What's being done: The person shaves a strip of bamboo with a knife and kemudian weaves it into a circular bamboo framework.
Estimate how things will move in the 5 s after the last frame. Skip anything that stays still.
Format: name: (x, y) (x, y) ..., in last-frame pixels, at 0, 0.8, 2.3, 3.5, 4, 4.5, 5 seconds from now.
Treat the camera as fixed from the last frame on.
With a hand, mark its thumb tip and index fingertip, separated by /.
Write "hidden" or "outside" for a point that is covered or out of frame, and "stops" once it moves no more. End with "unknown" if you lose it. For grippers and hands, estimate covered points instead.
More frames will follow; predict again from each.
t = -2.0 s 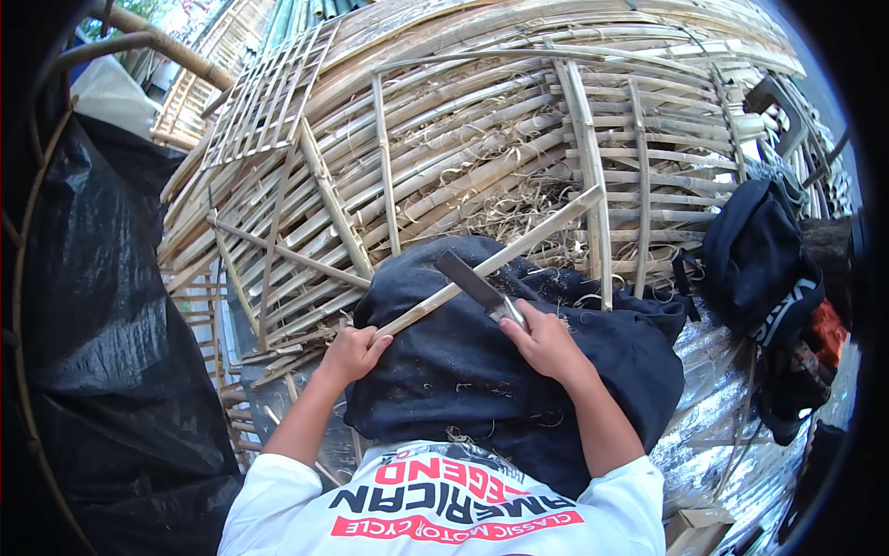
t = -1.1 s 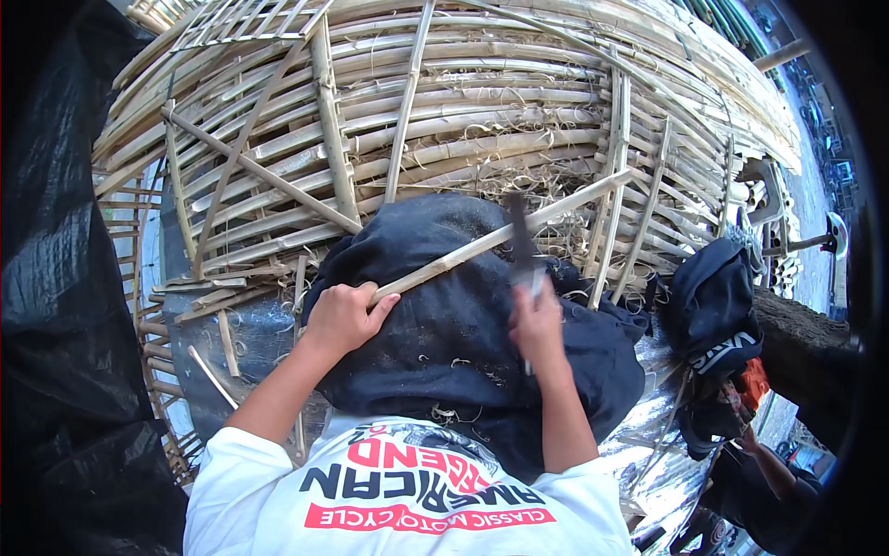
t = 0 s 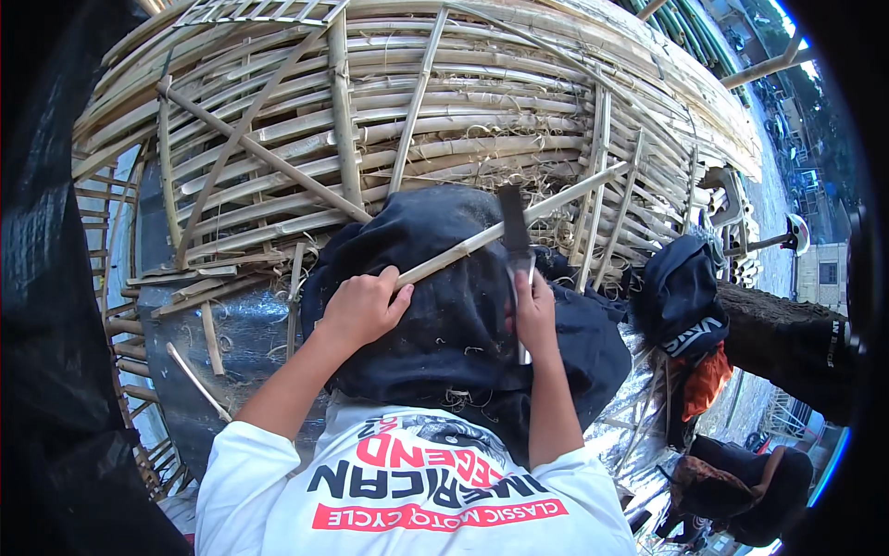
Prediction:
pale bamboo strip: (506, 225) (508, 220) (539, 153) (499, 239) (467, 233) (467, 274) (504, 277)
metal-handled knife: (520, 264) (461, 286) (556, 326) (602, 321) (603, 322) (606, 332) (629, 292)
left hand: (410, 288)/(389, 291) (403, 284)/(382, 289) (516, 240)/(518, 261) unknown
right hand: (518, 271)/(508, 281) (473, 298)/(480, 299) (534, 344)/(534, 343) (570, 333)/(577, 330) (570, 337)/(578, 330) (569, 349)/(579, 337) (600, 308)/(608, 304)

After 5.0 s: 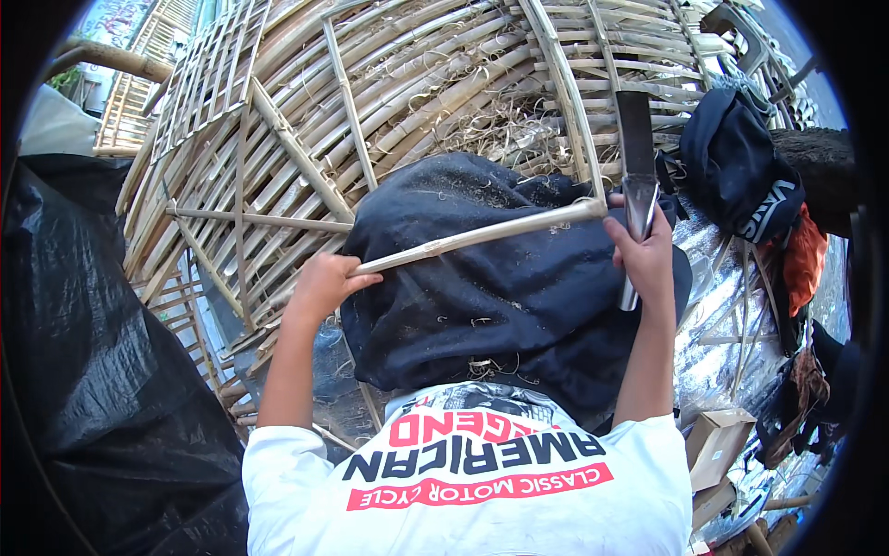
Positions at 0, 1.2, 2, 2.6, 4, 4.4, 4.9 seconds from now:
pale bamboo strip: (479, 234) (456, 186) (458, 183) (460, 188) (463, 194) stops
metal-handled knife: (639, 189) (452, 242) (479, 224) (493, 217) (497, 227) (475, 255) (472, 257)
left hand: (377, 277)/(353, 276) (398, 280)/(387, 301) (401, 277)/(388, 301) (399, 278)/(388, 298) stops
right hand: (608, 223)/(621, 214) (467, 268)/(477, 236) (490, 233)/(503, 230) (503, 228)/(498, 258) (509, 236)/(500, 269) (499, 249)/(494, 282) (496, 253)/(491, 286)

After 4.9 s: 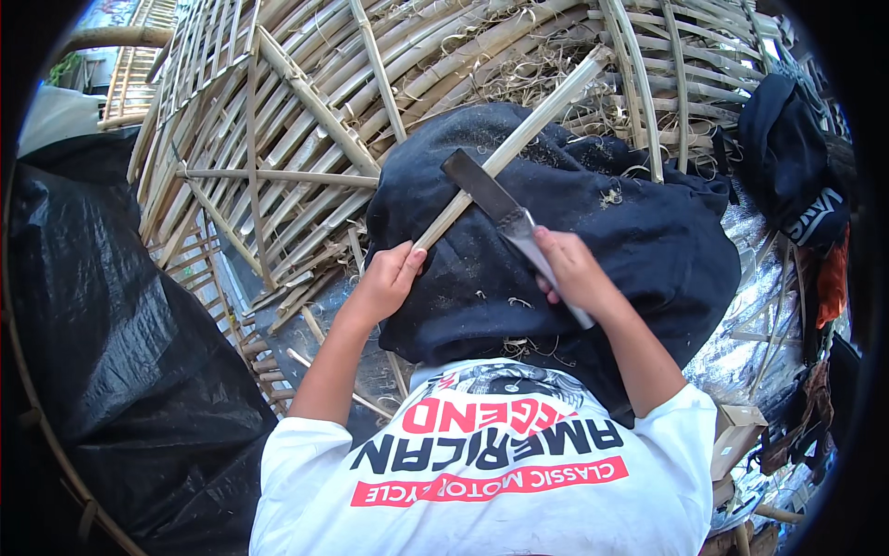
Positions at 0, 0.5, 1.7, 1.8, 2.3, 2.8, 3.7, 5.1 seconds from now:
pale bamboo strip: (503, 154) (507, 152) (482, 129) (485, 127) (484, 134) (485, 125) (492, 128) (492, 121)
metal-handled knife: (514, 224) (500, 247) (467, 208) (468, 206) (504, 187) (553, 173) (530, 179) (553, 153)
left hand: (423, 247)/(414, 267) (423, 246)/(415, 265) (424, 228)/(422, 261) (427, 228)/(423, 260) (430, 232)/(428, 265) (430, 228)/(426, 262) (436, 225)/(431, 252) (430, 235)/(426, 264)
right hand: (542, 222)/(532, 257) (529, 237)/(525, 269) (481, 239)/(502, 207) (485, 235)/(507, 204) (523, 206)/(541, 179) (553, 192)/(580, 183) (535, 203)/(571, 175) (568, 157)/(556, 180)

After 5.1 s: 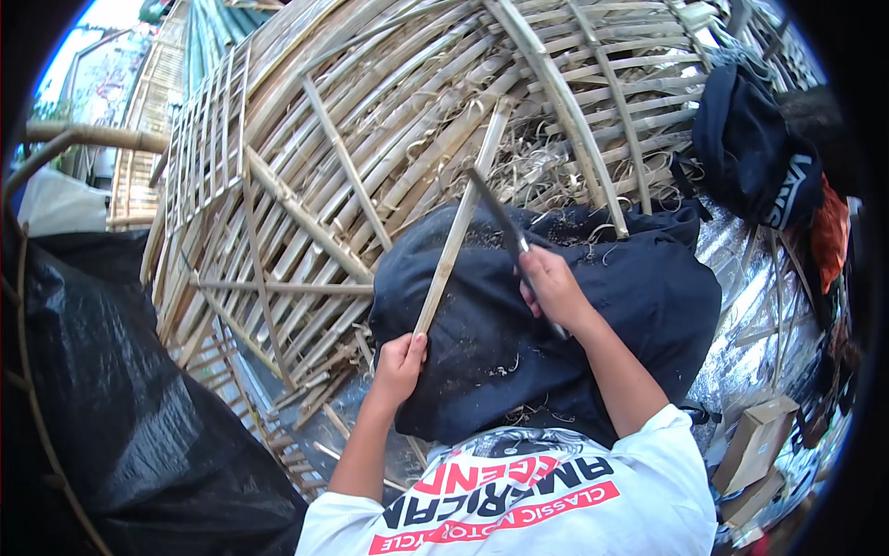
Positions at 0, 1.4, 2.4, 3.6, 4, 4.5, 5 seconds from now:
pale bamboo strip: (461, 221) (481, 283) (478, 263) (478, 286) (482, 286) (488, 275) (485, 261)
metal-handled knife: (515, 242) (570, 244) (576, 221) (554, 228) (577, 203) (546, 249) (569, 204)
left hand: (424, 334)/(425, 359) (410, 386)/(372, 348) (419, 355)/(394, 346) (436, 373)/(427, 387) (434, 371)/(424, 386) (429, 360)/(414, 392) (432, 349)/(417, 387)
right hand: (529, 244)/(524, 265) (566, 265)/(568, 263) (581, 236)/(570, 248) (547, 258)/(579, 245) (568, 223)/(593, 214) (541, 278)/(575, 251) (560, 230)/(590, 212)

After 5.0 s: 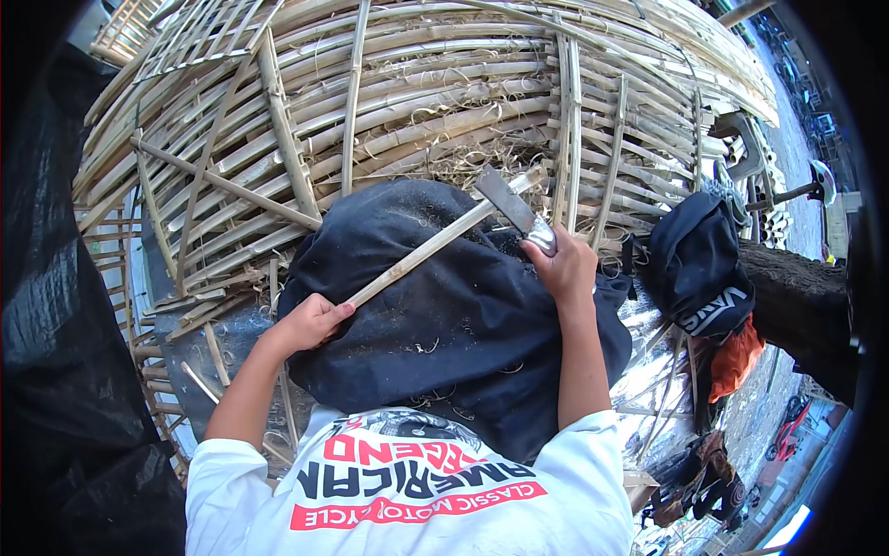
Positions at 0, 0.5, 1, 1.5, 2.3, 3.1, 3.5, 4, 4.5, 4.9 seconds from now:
pale bamboo strip: (438, 242) (438, 237) (434, 229) (437, 226) (437, 228) (428, 227) (434, 227) (434, 223) stops
metal-handled knife: (535, 228) (454, 263) (518, 222) (455, 259) (538, 192) (524, 180) (521, 204) (505, 206) (569, 183) (580, 223)
right hand: (518, 245)/(548, 243) (447, 285)/(485, 261) (505, 242)/(542, 235) (459, 275)/(493, 262) (511, 227)/(538, 217) (509, 211)/(540, 205) (520, 212)/(549, 206) (521, 205)/(546, 198) (561, 199)/(582, 209) (560, 233)/(566, 232)

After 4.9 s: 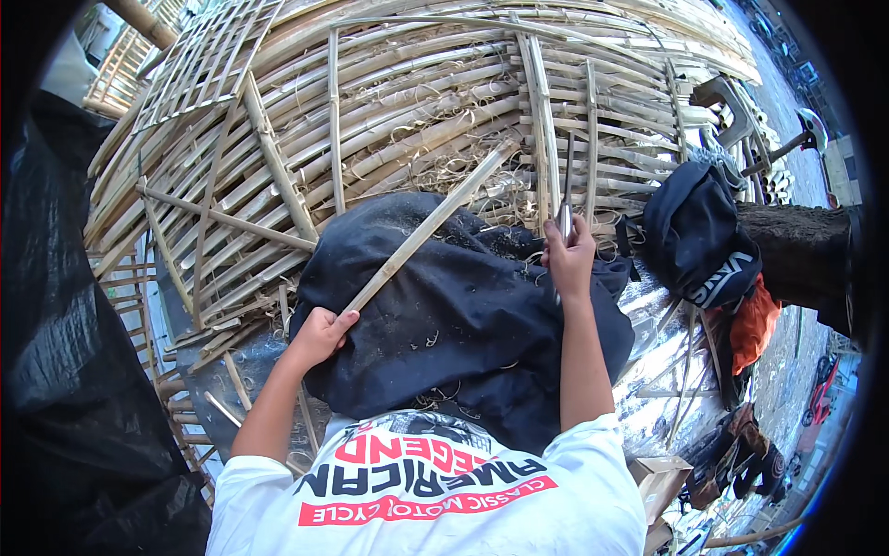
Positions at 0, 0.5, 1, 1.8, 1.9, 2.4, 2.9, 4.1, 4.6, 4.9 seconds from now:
pale bamboo strip: (428, 228) (428, 234) (427, 236) (444, 246) (445, 244) (436, 243) (433, 240) (426, 234) stops
metal-handled knife: (565, 211) (509, 208) (483, 228) (548, 215) (574, 219) (512, 220) (491, 239) (497, 203) (507, 200) (502, 214)
right hand: (546, 224)/(553, 222) (494, 229)/(520, 222) (489, 233)/(516, 225) (544, 221)/(551, 241) (570, 219)/(562, 244) (502, 234)/(524, 243) (496, 248)/(522, 246) (486, 223)/(510, 224) (495, 225)/(520, 224) (498, 234)/(523, 230)

